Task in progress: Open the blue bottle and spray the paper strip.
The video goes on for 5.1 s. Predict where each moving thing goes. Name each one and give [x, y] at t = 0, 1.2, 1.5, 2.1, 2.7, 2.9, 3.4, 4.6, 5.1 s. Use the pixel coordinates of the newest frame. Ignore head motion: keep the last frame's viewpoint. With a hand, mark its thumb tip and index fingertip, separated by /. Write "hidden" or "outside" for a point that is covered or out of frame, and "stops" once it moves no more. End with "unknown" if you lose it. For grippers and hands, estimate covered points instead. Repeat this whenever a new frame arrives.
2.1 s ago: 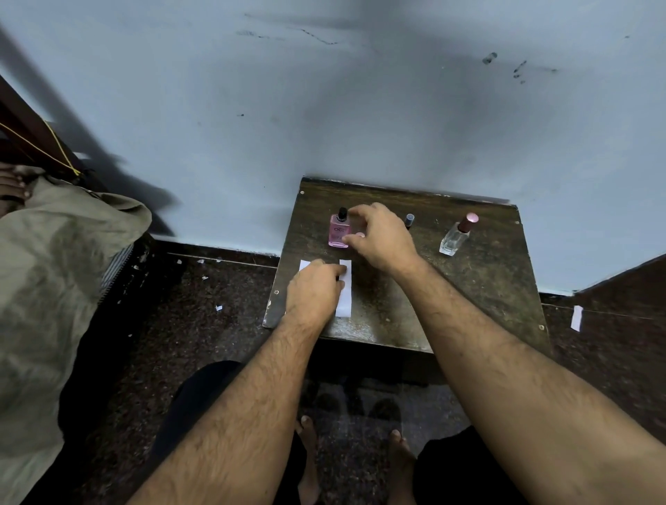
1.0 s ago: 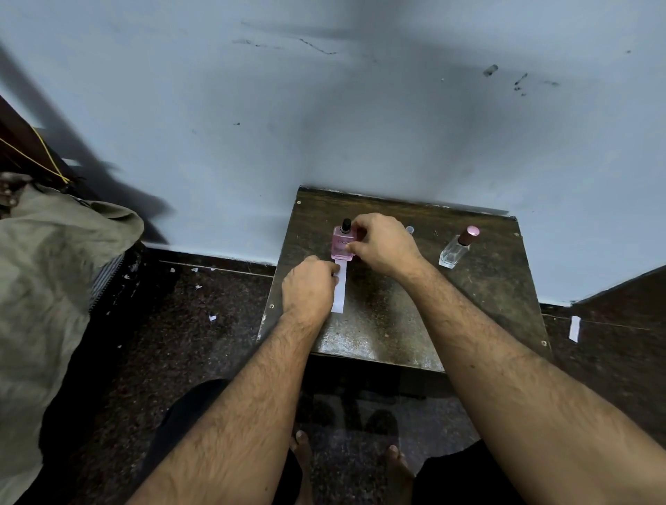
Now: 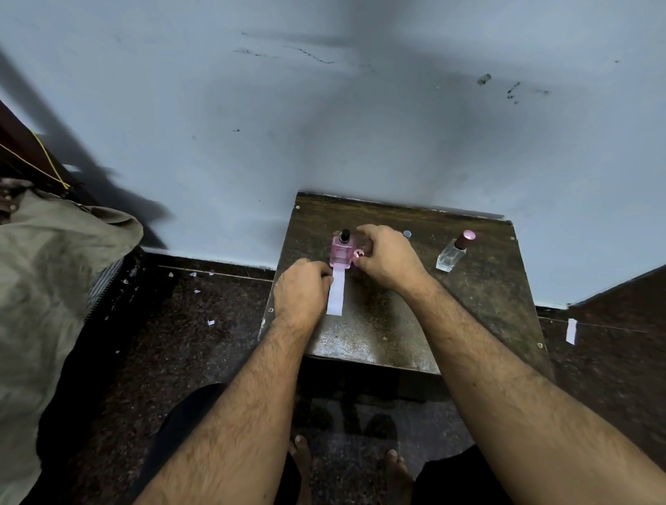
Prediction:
shiny pink bottle cap: [358, 253] [347, 227] [345, 234] stops
left hand: [331, 274]/[332, 266] [337, 248]/[337, 228] [337, 249]/[338, 229] [337, 248]/[336, 228] [286, 271]/[287, 259] [276, 300]/[277, 291] [269, 329]/[271, 316] [276, 325]/[280, 315] [276, 325]/[280, 314]
right hand: [357, 258]/[359, 229] [348, 229]/[346, 214] [347, 236]/[344, 225] [346, 238]/[342, 215] [361, 261]/[358, 261] [357, 297]/[355, 300] [361, 337]/[362, 340] [296, 314]/[294, 310] [293, 315]/[297, 312]

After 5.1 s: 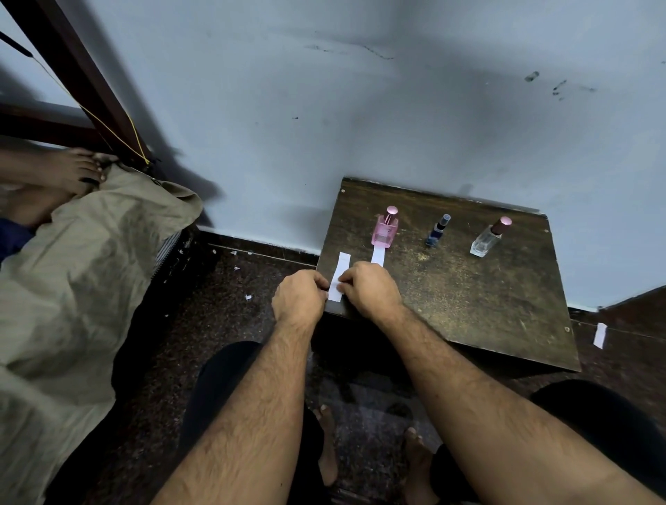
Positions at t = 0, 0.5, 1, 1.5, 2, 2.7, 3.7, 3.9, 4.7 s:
white paper strip: [339, 276] [341, 276] [340, 276] [343, 276] [341, 274] [342, 273] [359, 202] [359, 217] [350, 263]
left hand: [324, 289]/[327, 280] [320, 289]/[337, 285] [321, 289]/[337, 284] [321, 290]/[339, 287] [321, 289]/[337, 283] [335, 283]/[335, 283] [333, 282]/[337, 267] [334, 282]/[337, 268] [338, 252]/[347, 267]
right hand: [338, 283]/[340, 282] [345, 278]/[342, 276] [343, 281]/[340, 277] [351, 283]/[348, 283] [348, 302]/[341, 293] [348, 262]/[351, 267] [370, 193]/[367, 198] [372, 210]/[369, 215] [372, 274]/[365, 272]

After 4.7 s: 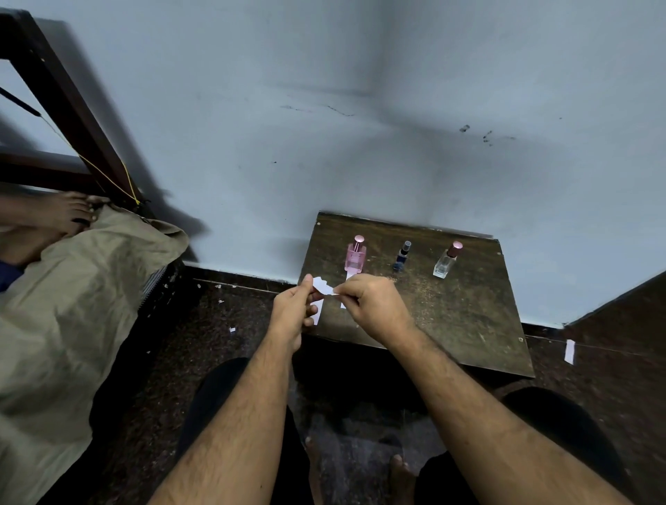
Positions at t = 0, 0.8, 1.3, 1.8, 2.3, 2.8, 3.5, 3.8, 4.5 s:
white paper strip: [323, 286] [327, 292] [367, 301] [367, 306] [370, 302] [372, 302] [393, 323] [407, 318] [408, 309]
blue spray bottle: [401, 259] [401, 259] [401, 259] [401, 259] [401, 258] [399, 270] [419, 308] [425, 311] [431, 304]
small clear plastic cap: [407, 246] [407, 246] [407, 246] [407, 246] [407, 246] [402, 249] [415, 288] [421, 294] [420, 291]
left hand: [312, 277]/[321, 290] [321, 278]/[314, 289] [354, 277]/[356, 290] [359, 282]/[363, 288] [365, 283]/[364, 290] [367, 285]/[367, 280] [405, 291]/[397, 288] [415, 286]/[413, 287] [413, 283]/[410, 299]
right hand: [342, 295]/[336, 294] [363, 310]/[358, 308] [422, 290]/[417, 292] [411, 281]/[409, 280] [402, 264]/[414, 249] [399, 269]/[399, 262] [419, 312]/[415, 309] [423, 312]/[419, 305] [421, 300]/[417, 298]

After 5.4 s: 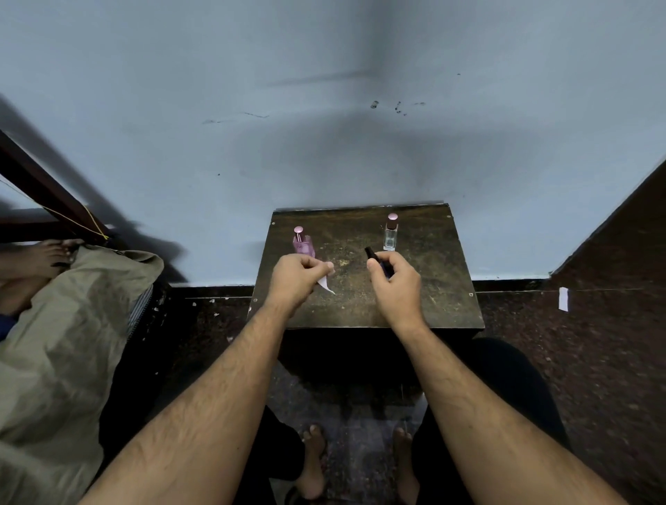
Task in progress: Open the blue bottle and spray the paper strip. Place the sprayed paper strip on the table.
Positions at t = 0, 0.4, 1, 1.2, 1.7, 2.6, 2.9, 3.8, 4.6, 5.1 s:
white paper strip: [325, 283] [355, 285] [360, 265] [360, 265] [344, 263] [289, 205] [283, 188] [288, 171] [289, 173] [289, 176]
blue spray bottle: [382, 267] [395, 251] [382, 247] [382, 247] [383, 261] [368, 220] [354, 219] [339, 203] [349, 202] [356, 201]
small clear plastic cap: [332, 268] [358, 261] [359, 245] stops
left hand: [332, 264]/[329, 274] [358, 257]/[355, 259] [361, 241]/[358, 243] [361, 245]/[356, 243] [339, 242]/[331, 231] [265, 178]/[262, 182] [254, 161]/[247, 162] [255, 137]/[253, 141] [257, 142]/[255, 143] [258, 146]/[257, 147]
right hand: [371, 262]/[370, 260] [392, 242]/[389, 245] [381, 236]/[380, 235] [380, 237]/[378, 235] [383, 244]/[378, 234] [353, 212]/[346, 171] [341, 211]/[328, 162] [328, 193]/[312, 150] [342, 193]/[327, 146] [347, 195]/[336, 148]

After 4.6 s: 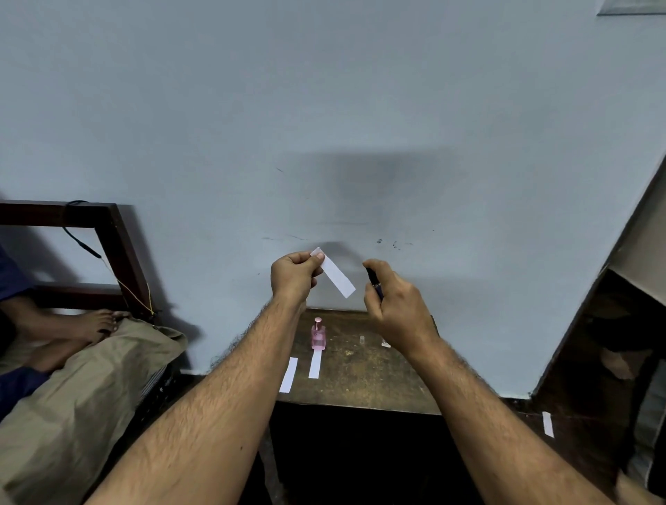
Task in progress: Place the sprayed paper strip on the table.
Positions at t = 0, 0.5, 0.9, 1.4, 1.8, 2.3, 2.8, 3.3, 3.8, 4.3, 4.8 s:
white paper strip: [335, 274] [334, 276] [327, 287] [318, 317] [313, 337] [316, 350] [316, 352] [325, 345] [330, 331] [351, 281] [364, 265]
blue spray bottle: [377, 286] [380, 286] [387, 287] [373, 320] [365, 334] [355, 339] [354, 339] [351, 339] stops
left hand: [321, 255]/[318, 256] [320, 258]/[319, 258] [314, 268]/[312, 269] [309, 302]/[309, 304] [307, 327]/[307, 328] [307, 340]/[310, 341] [309, 340]/[312, 341] [324, 333]/[325, 332] [330, 313]/[322, 301] [296, 332]/[289, 328] [314, 358]/[295, 329]
right hand: [370, 284]/[365, 261] [373, 285]/[369, 263] [382, 289]/[382, 258] [367, 320]/[370, 311] [360, 334]/[363, 325] [353, 338]/[354, 331] [351, 341]/[357, 327] [330, 331]/[334, 326] [341, 322]/[338, 320] [373, 276]/[374, 272] [376, 271]/[379, 270]

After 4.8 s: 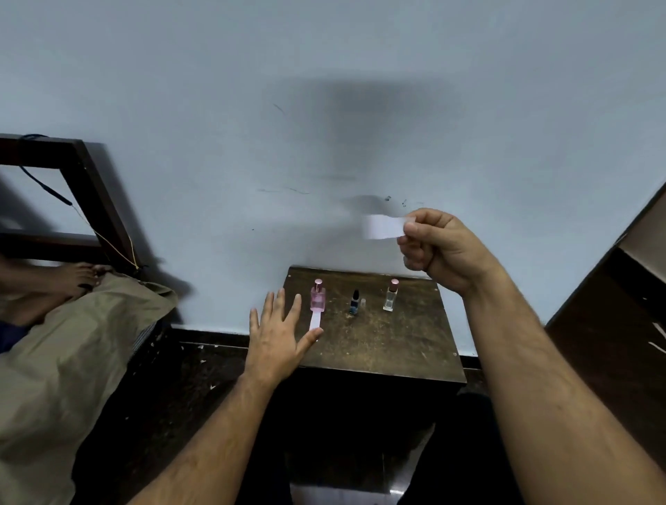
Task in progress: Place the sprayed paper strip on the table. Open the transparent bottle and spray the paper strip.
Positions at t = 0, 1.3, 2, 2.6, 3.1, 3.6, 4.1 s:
white paper strip: [386, 226] [356, 254] [365, 245] [355, 283] [358, 280] [357, 288] [354, 285]
left hand: [319, 327]/[295, 293] [311, 339]/[289, 310] [307, 337]/[285, 311] [305, 338]/[284, 311] stops
right hand: [398, 234]/[404, 232] [378, 243]/[376, 244] [375, 257]/[369, 256] [375, 269]/[370, 272] [376, 266]/[372, 268] [371, 276]/[369, 277] [374, 270]/[370, 271]

